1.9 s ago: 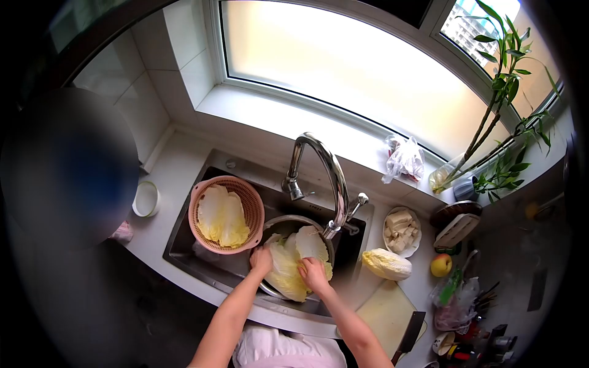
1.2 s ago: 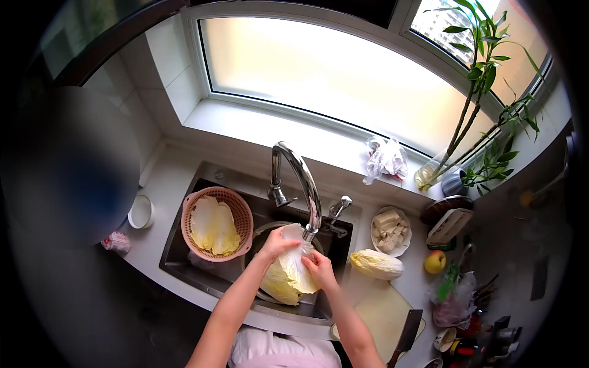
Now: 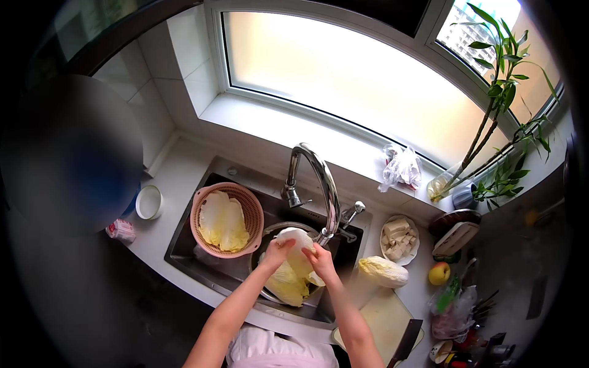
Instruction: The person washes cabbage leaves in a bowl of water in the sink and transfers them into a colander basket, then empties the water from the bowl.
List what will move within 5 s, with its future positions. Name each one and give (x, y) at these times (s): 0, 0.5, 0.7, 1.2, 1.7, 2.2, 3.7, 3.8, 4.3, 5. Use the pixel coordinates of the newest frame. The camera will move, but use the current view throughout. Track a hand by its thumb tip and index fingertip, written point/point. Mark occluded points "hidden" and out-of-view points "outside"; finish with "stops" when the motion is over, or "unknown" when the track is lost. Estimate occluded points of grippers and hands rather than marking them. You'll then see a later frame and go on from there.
pale yellow cabbage leaf: (299, 253) (221, 217) (224, 219) (224, 219) (224, 219) (224, 219) hidden hidden hidden hidden
pale yellow cabbage leaf: hidden (306, 255) (300, 260) (312, 257) (319, 262) (310, 262) (221, 219) stops
pale yellow cabbage leaf: hidden hidden hidden hidden hidden hidden hidden hidden (306, 243) (304, 260)
left hand: (293, 242)/(294, 240) (248, 225)/(244, 209) (293, 256)/(282, 243) (312, 235)/(310, 229) (312, 232)/(307, 237) (307, 232)/(311, 233) (237, 239)/(236, 235) (261, 253)/(260, 252) (295, 243)/(291, 237) (291, 241)/(296, 237)
right hand: (305, 251)/(307, 249) (310, 264)/(319, 257) (310, 261)/(316, 258) (311, 255)/(311, 252) (318, 265)/(319, 268) (313, 256)/(310, 262) (275, 284)/(280, 280) (283, 277)/(289, 275) (294, 262)/(298, 260) (322, 248)/(324, 248)

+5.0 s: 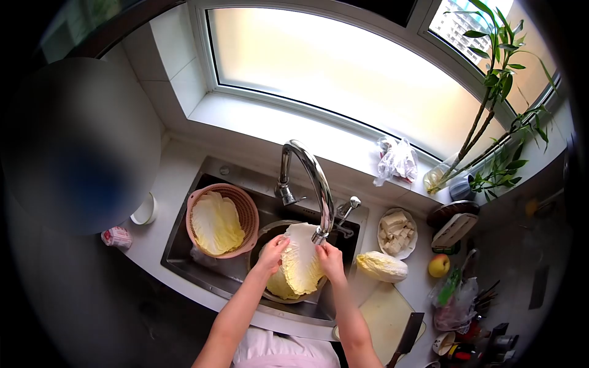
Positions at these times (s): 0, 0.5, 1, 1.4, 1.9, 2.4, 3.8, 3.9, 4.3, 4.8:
pale yellow cabbage leaf: (301, 259) (315, 264) (308, 259) (309, 262) (304, 261) (307, 261) (284, 250) (279, 242) (219, 222) (216, 223)
left hand: (287, 239)/(292, 235) (302, 235)/(306, 232) (308, 243)/(310, 237) (299, 227)/(303, 234) (295, 234)/(292, 225) (299, 226)/(301, 230) (279, 244)/(280, 239) (269, 241)/(268, 237) (212, 228)/(206, 222) (301, 248)/(296, 246)
right hand: (318, 246)/(320, 246) (331, 248)/(329, 251) (320, 241)/(314, 236) (308, 260)/(308, 246) (309, 242)/(309, 237) (314, 247)/(326, 235) (288, 237)/(284, 231) (278, 238)/(278, 231) (304, 255)/(310, 251) (291, 269)/(292, 265)

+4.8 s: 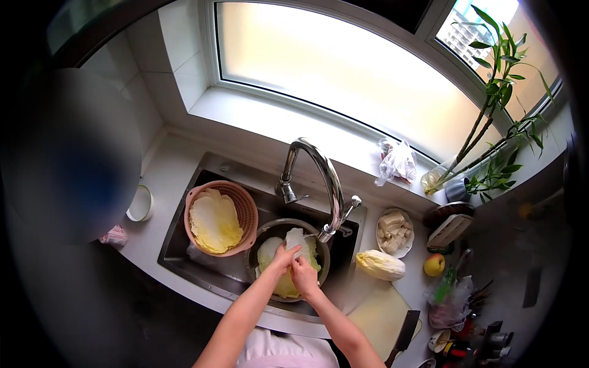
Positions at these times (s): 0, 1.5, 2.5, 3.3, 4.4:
pale yellow cabbage leaf: (300, 250) (300, 244) (215, 220) stops
pair of cabbage leaves: hidden hidden (287, 257) (302, 258) (312, 261)
left hand: (301, 246)/(295, 244) (298, 242)/(292, 230) (262, 244)/(261, 239) (280, 226)/(279, 235) (307, 225)/(305, 225)
right hand: (292, 267)/(292, 264) (310, 244)/(307, 242) (294, 258)/(300, 244) (319, 256)/(319, 262) (310, 259)/(308, 258)

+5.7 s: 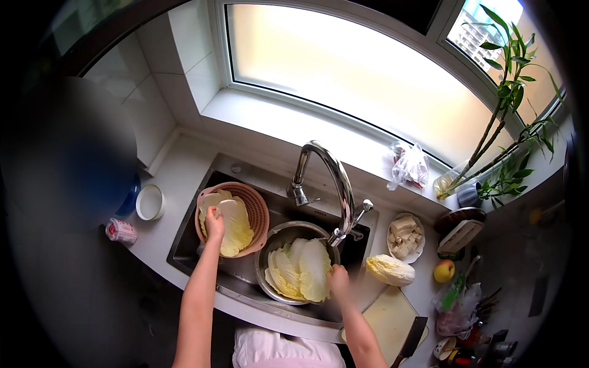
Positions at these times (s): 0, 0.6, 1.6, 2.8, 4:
pale yellow cabbage leaf: (314, 269) (318, 256) (321, 263) (226, 223) (226, 223)
left hand: (226, 216)/(220, 208) (317, 240)/(314, 231) (325, 223)/(325, 217) (282, 270)/(276, 271) (316, 247)/(315, 240)
right hand: (331, 273)/(333, 268) (333, 259)/(331, 251) (326, 243)/(323, 244) (304, 272)/(307, 264) (345, 255)/(345, 255)

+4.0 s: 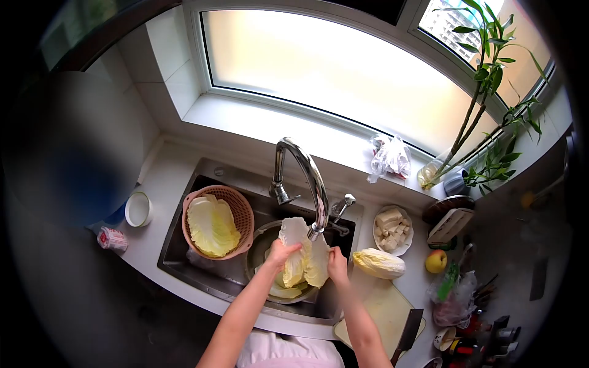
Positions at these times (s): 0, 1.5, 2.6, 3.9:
pale yellow cabbage leaf: (294, 249) (275, 244) (212, 225) hidden
pale yellow cabbage leaf: (316, 260) (300, 252) (310, 262) (213, 226)
left hand: (301, 244)/(300, 238) (272, 235)/(267, 224) (298, 230)/(298, 230) (262, 264)/(262, 259)
right hand: (331, 251)/(331, 251) (298, 249)/(301, 244) (310, 258)/(311, 257) (300, 260)/(306, 253)

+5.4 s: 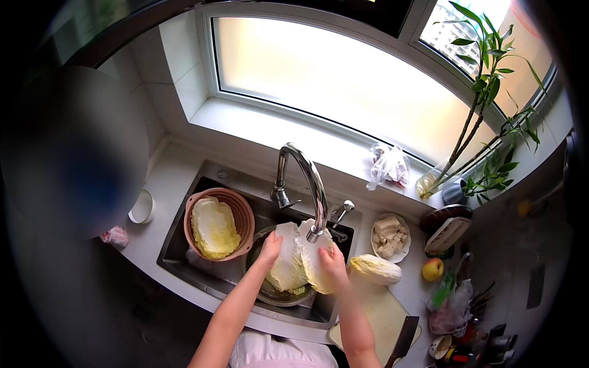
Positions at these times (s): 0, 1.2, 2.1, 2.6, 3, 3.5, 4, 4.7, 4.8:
pair of cabbage leaves: (302, 257) (289, 252) (220, 230) stops
left hand: (280, 233)/(283, 231) (281, 245)/(280, 238) (291, 264)/(273, 253) (266, 259)/(257, 255) (267, 262)/(259, 256) (270, 266)/(261, 252) (273, 275)/(271, 251) (293, 243)/(291, 240) (292, 238)/(300, 242)
right hand: (321, 249)/(320, 243) (292, 247)/(300, 240) (290, 262)/(303, 256) (297, 266)/(311, 263) (290, 265)/(299, 255) (287, 266)/(295, 252) (280, 269)/(289, 255) (314, 261)/(316, 257) (310, 257)/(310, 255)

